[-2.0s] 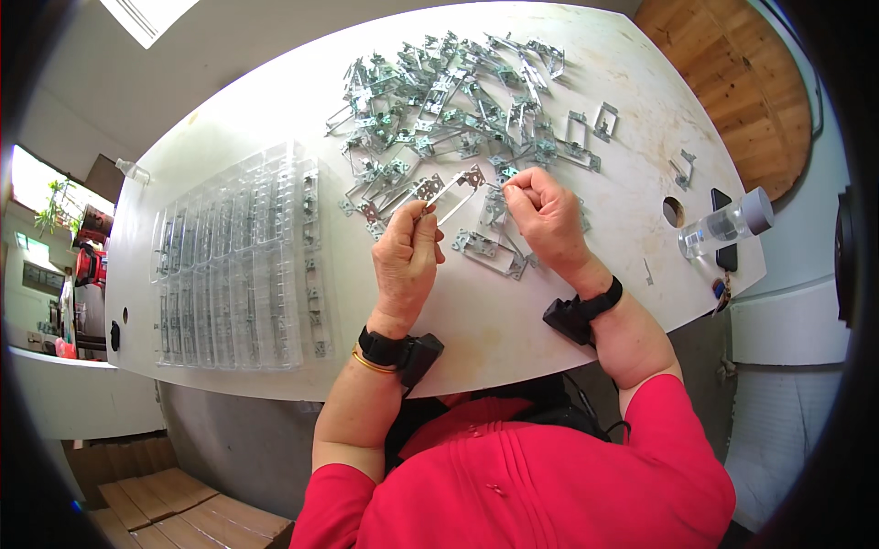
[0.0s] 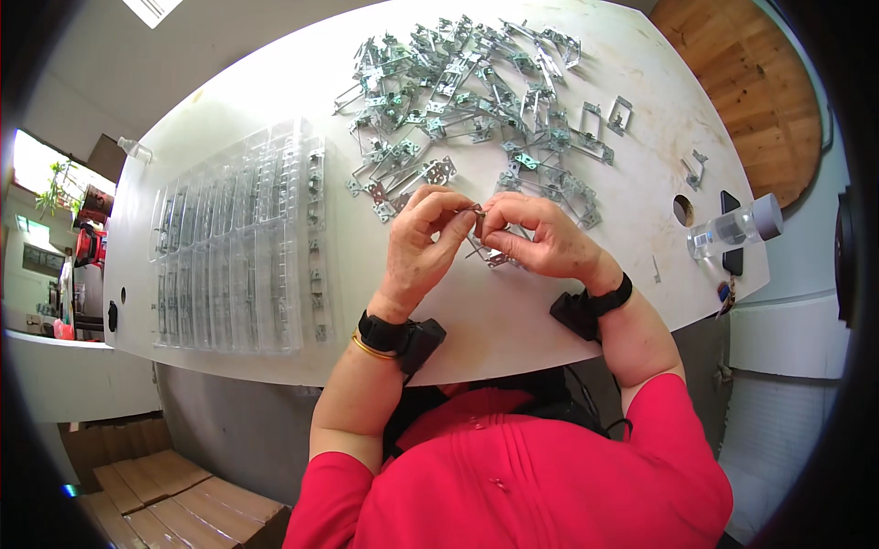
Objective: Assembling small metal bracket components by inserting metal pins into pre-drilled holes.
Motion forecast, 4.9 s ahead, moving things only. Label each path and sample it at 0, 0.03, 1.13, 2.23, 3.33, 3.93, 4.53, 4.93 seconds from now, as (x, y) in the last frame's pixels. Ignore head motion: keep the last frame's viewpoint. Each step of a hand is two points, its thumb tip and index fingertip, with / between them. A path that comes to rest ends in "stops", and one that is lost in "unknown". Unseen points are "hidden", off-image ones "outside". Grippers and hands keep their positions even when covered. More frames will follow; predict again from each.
rectangular metal bracket: (479, 236) (480, 236) (473, 210) (462, 189) stops
thin metal pin: (481, 211) (481, 211) hidden (503, 184) stops
left hand: (468, 216)/(469, 204) (467, 216)/(469, 206) (447, 202)/(443, 201) (429, 193)/(430, 195) (438, 198)/(434, 199) (437, 198)/(433, 199) (434, 197)/(431, 196) (431, 195)/(430, 192)
right hand: (489, 242)/(492, 238) (489, 241)/(492, 238) (502, 201)/(502, 198) (511, 188)/(516, 184) stops

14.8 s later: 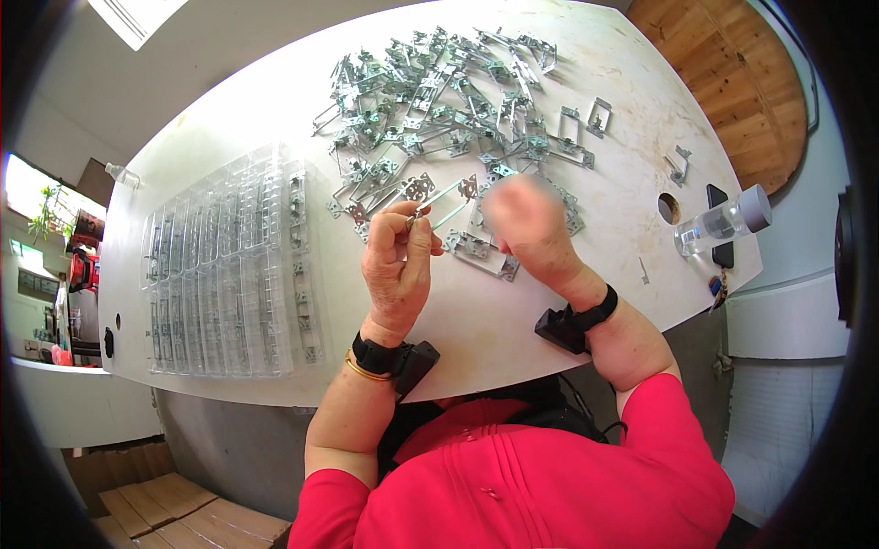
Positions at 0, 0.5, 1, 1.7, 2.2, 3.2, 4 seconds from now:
rectangular metal bracket: (445, 202) (439, 200) (443, 202) (442, 205) (444, 200) (420, 301) (427, 298)
left hand: (422, 223)/(418, 228) (417, 223)/(412, 226) (418, 224)/(414, 227) (416, 223)/(411, 227) (421, 213)/(420, 214) (410, 328)/(409, 331) (412, 340)/(414, 327)
right hand: (491, 201)/(493, 213) (493, 199)/(498, 211) (494, 199)/(496, 209) (495, 202)/(495, 212) (501, 189)/(501, 197) (493, 186)/(490, 195) (495, 188)/(492, 194)

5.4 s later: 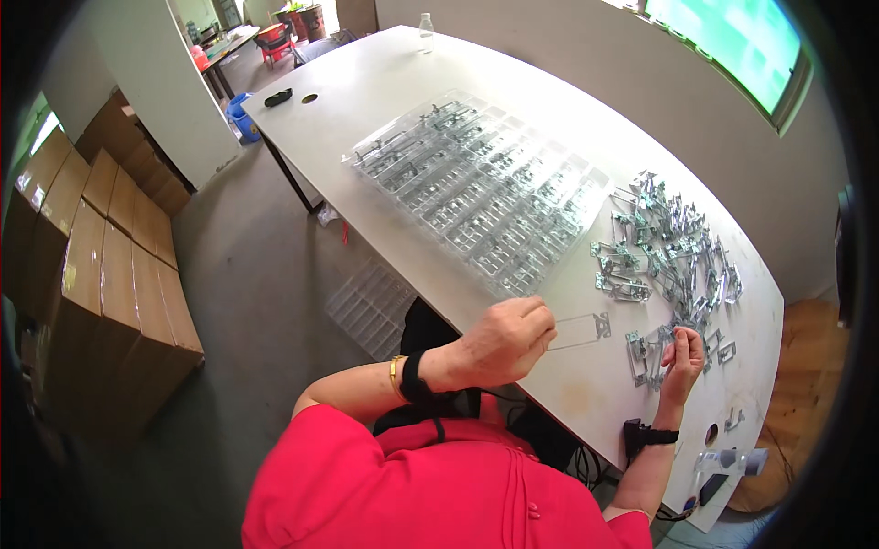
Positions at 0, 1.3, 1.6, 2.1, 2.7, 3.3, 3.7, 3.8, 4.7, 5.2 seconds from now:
rectangular metal bracket: (575, 331) (458, 110) (466, 118) (475, 127) (475, 130) (472, 131) stops
thin metal pin: (669, 336) (636, 418) (637, 420) (635, 419) (634, 420) (631, 414) (627, 415) (625, 413) (605, 416) (609, 414)
left hand: (550, 334)/(546, 331) (450, 97)/(445, 100) (457, 106)/(453, 107) (467, 116)/(464, 115) (464, 121)/(464, 119) (482, 102)/(475, 101) (532, 168)/(528, 166) (570, 336)/(574, 325) (591, 420)/(596, 407) (594, 415)/(593, 408)
right hand: (683, 332)/(676, 333) (650, 416)/(645, 421) (651, 416)/(645, 421) (650, 419)/(644, 423) (648, 418)/(643, 423) (647, 415)/(641, 418) (639, 415)/(635, 417) (639, 415)/(634, 418) (612, 422)/(614, 419) (615, 421)/(615, 418)

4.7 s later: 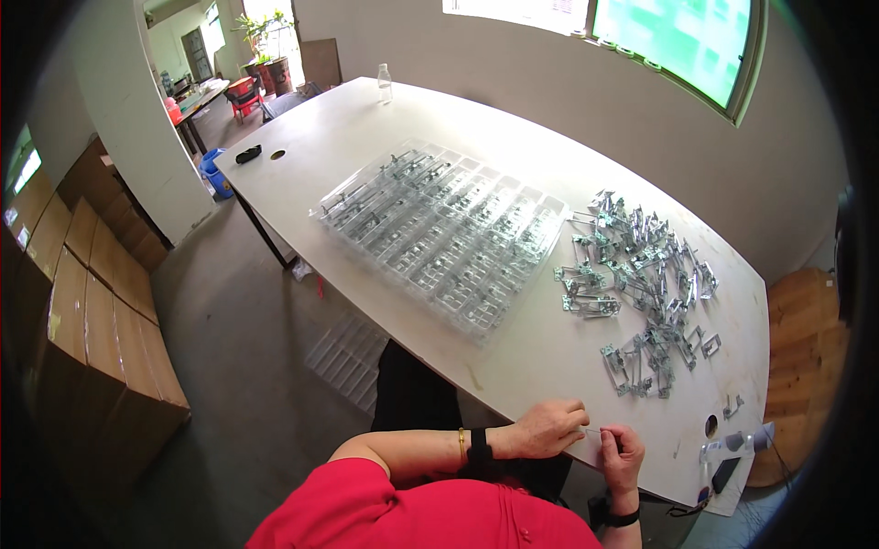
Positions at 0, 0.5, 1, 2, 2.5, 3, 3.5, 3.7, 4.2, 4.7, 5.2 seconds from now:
right hand: (603, 435)/(605, 432) (606, 434)/(605, 430) (602, 431)/(600, 428) (595, 436)/(598, 434) (592, 434)/(595, 432) (588, 436)/(592, 434) stops

